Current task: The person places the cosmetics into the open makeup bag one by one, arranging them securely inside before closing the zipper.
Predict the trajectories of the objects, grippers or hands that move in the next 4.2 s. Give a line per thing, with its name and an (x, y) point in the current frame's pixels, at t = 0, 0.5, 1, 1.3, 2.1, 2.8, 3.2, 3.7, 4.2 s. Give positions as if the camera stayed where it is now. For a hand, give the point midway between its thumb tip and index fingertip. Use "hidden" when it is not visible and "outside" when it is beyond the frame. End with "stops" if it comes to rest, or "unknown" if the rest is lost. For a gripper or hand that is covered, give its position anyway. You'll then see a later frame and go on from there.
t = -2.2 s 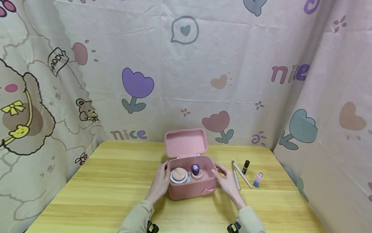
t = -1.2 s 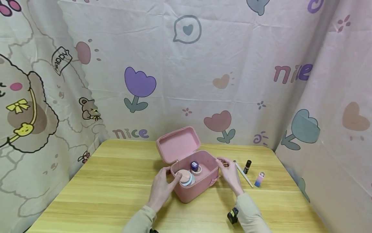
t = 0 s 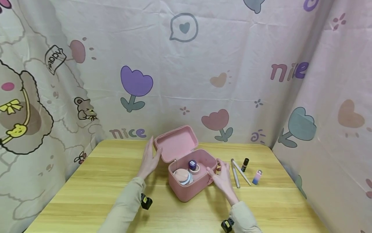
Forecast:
left hand: (152, 142) (152, 142) (149, 148) (149, 151) (147, 157) stops
right hand: (210, 165) (210, 165) (210, 162) (210, 160) (209, 157) (206, 155) (206, 155) (219, 168) (230, 171)

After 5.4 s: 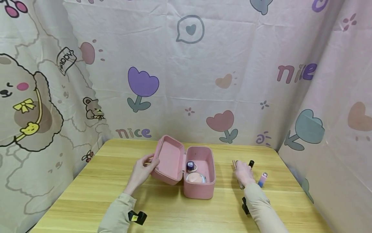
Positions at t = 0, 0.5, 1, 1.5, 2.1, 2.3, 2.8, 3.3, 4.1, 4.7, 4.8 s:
silver cosmetic pencil: (236, 170) (234, 171) (230, 165) (226, 156) (214, 148) (209, 148) (203, 154) (203, 171) stops
right hand: (234, 172) (229, 168) (225, 162) (221, 152) (208, 145) (202, 146) (196, 152) (200, 153) (206, 147) (223, 157) (225, 161)

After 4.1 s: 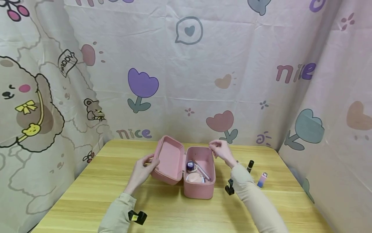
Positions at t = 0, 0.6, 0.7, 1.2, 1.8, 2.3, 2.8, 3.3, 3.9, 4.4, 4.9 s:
white makeup brush: (246, 174) (246, 174) (246, 174) (246, 174) (246, 174) (246, 174) hidden hidden hidden (238, 173) (234, 174)
right hand: (206, 147) (222, 157) (225, 161) (227, 172) (227, 178) (228, 178) (235, 177) (236, 173) (238, 171) (234, 170) (230, 171)

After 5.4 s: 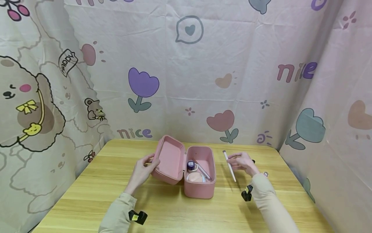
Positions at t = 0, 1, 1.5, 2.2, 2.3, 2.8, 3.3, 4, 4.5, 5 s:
white makeup brush: (230, 166) (217, 150) (207, 151) (204, 154) (204, 154) (202, 169) stops
right hand: (224, 161) (211, 144) (201, 145) (198, 149) (198, 150) (200, 150) (206, 148) (225, 154) (237, 158) (248, 158)

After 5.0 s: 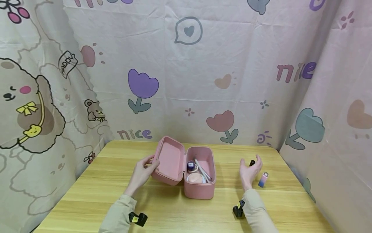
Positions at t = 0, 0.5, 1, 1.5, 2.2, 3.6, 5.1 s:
black lipstick: (252, 164) (252, 164) (252, 164) (248, 160) (237, 151) (207, 145) (202, 158)
right hand: (248, 158) (249, 161) (248, 160) (245, 154) (236, 146) (207, 141) (199, 154)

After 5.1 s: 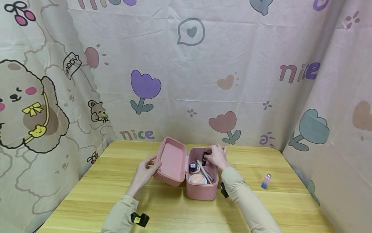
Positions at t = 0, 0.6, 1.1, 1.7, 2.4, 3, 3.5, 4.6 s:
right hand: (201, 155) (203, 151) (215, 148) (249, 151) (280, 160) (271, 166) (263, 174) (261, 170)

